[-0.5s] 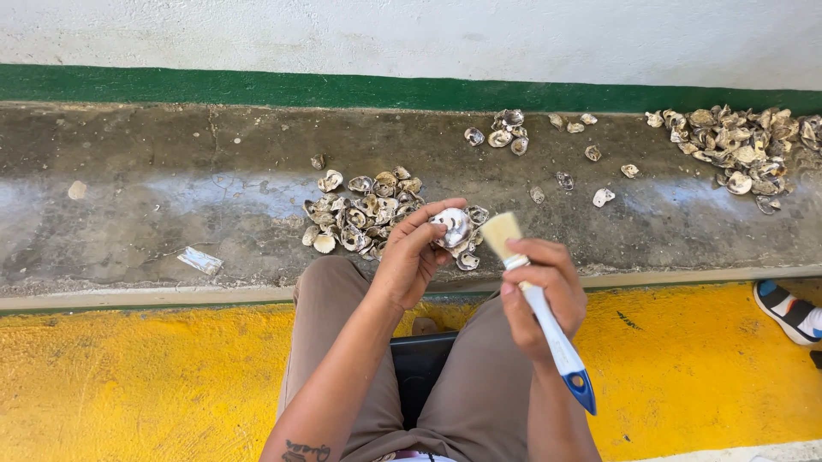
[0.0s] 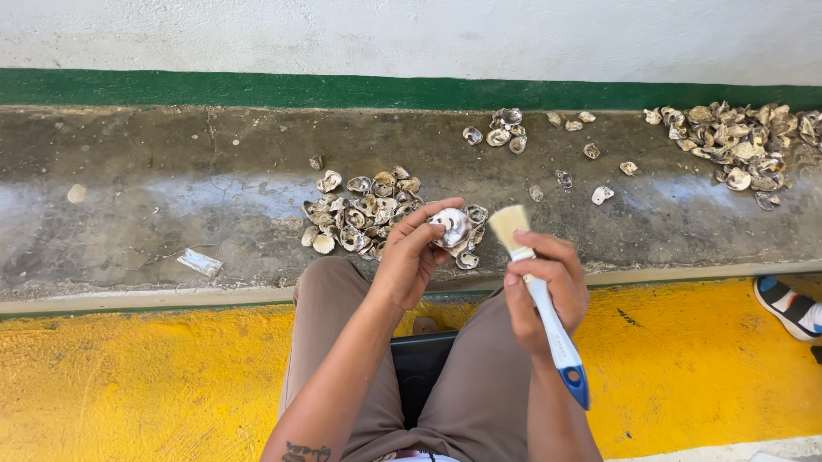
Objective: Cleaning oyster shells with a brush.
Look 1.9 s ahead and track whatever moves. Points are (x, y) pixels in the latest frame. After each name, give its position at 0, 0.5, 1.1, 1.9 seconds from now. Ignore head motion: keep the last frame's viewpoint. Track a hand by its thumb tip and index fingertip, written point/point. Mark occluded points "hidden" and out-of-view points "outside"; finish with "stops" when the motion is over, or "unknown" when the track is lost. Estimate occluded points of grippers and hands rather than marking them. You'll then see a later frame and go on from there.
left hand: (443, 228)/(459, 203) (446, 231)/(463, 207) (454, 235)/(469, 213) (445, 246)/(450, 223)
right hand: (514, 271)/(517, 267) (507, 265)/(509, 261) (506, 263)/(508, 255) (505, 268)/(495, 261)

